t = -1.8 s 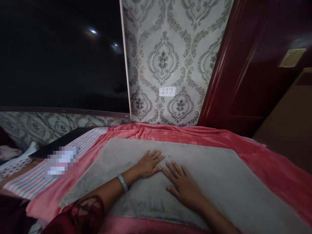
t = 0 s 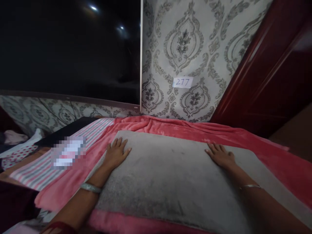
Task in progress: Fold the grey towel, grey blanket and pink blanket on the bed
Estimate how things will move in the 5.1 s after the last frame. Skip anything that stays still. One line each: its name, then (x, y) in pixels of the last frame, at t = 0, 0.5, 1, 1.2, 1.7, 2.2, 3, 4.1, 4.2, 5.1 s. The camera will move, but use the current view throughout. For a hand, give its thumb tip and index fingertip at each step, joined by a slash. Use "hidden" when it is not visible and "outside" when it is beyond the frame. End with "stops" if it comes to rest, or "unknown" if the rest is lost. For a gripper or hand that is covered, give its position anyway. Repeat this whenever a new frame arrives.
right hand: (206, 149)/(207, 143) (226, 156)/(225, 148) (229, 152)/(227, 144) (201, 147)/(199, 139) (247, 152)/(247, 147) (193, 156)/(191, 147) (169, 150)/(169, 140) (203, 158)/(201, 147) (207, 159)/(205, 148) (268, 196)/(265, 182)

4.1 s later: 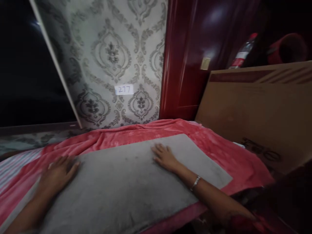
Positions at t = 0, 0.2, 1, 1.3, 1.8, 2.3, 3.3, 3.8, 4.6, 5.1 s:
right hand: (154, 157)/(152, 148) (157, 157)/(156, 148) (195, 167)/(193, 157) (204, 162)/(204, 153) (158, 149)/(157, 142) (175, 141)/(177, 137) (54, 218)/(57, 195) (132, 152)/(134, 143) (148, 142)/(151, 137) (133, 161)/(132, 151)

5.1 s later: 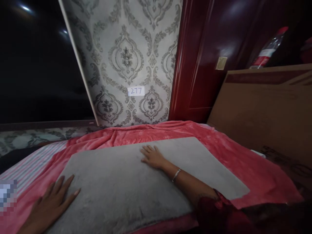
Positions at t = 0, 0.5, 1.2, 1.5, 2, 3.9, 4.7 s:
right hand: (143, 158)/(142, 149) (197, 146)/(199, 140) unknown

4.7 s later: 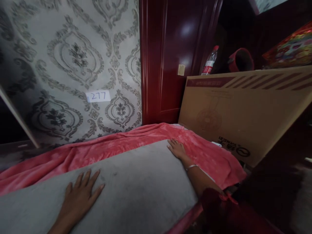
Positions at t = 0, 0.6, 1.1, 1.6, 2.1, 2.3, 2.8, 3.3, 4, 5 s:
left hand: (100, 187)/(97, 172) (103, 185)/(99, 172) (112, 191)/(112, 176) outside/(130, 212) outside/(91, 224) outside outside outside outside outside
right hand: (168, 145)/(169, 141) (173, 172)/(172, 161) (161, 186)/(157, 172) (162, 198)/(158, 181) outside/(120, 207) outside (171, 188)/(170, 173) (109, 212)/(106, 194) outside/(91, 223) outside

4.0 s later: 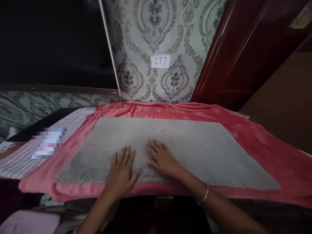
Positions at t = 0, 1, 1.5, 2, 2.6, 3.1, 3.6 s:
left hand: (138, 168)/(134, 151) (95, 157)/(98, 147) (96, 156)/(99, 148) (112, 136)/(111, 129) (113, 135)/(111, 128) (135, 124)/(132, 119) (135, 127)/(133, 120)
right hand: (147, 161)/(146, 145) (98, 169)/(96, 153) (157, 173)/(156, 156) (117, 149)/(119, 137) (218, 151)/(221, 143) (162, 133)/(160, 125) (222, 133)/(225, 128)

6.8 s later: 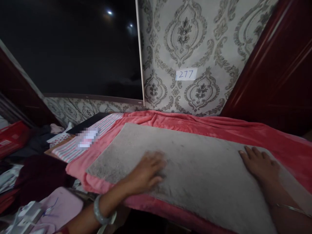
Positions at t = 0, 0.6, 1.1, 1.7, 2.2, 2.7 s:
left hand: (160, 181)/(165, 163) (147, 177)/(147, 159) (172, 165)/(176, 152) (169, 144)/(168, 134) stops
right hand: (242, 150)/(246, 147) (242, 150)/(247, 147) (243, 149)/(246, 146) (242, 149)/(246, 145) (172, 140)/(169, 132) (253, 151)/(257, 146)

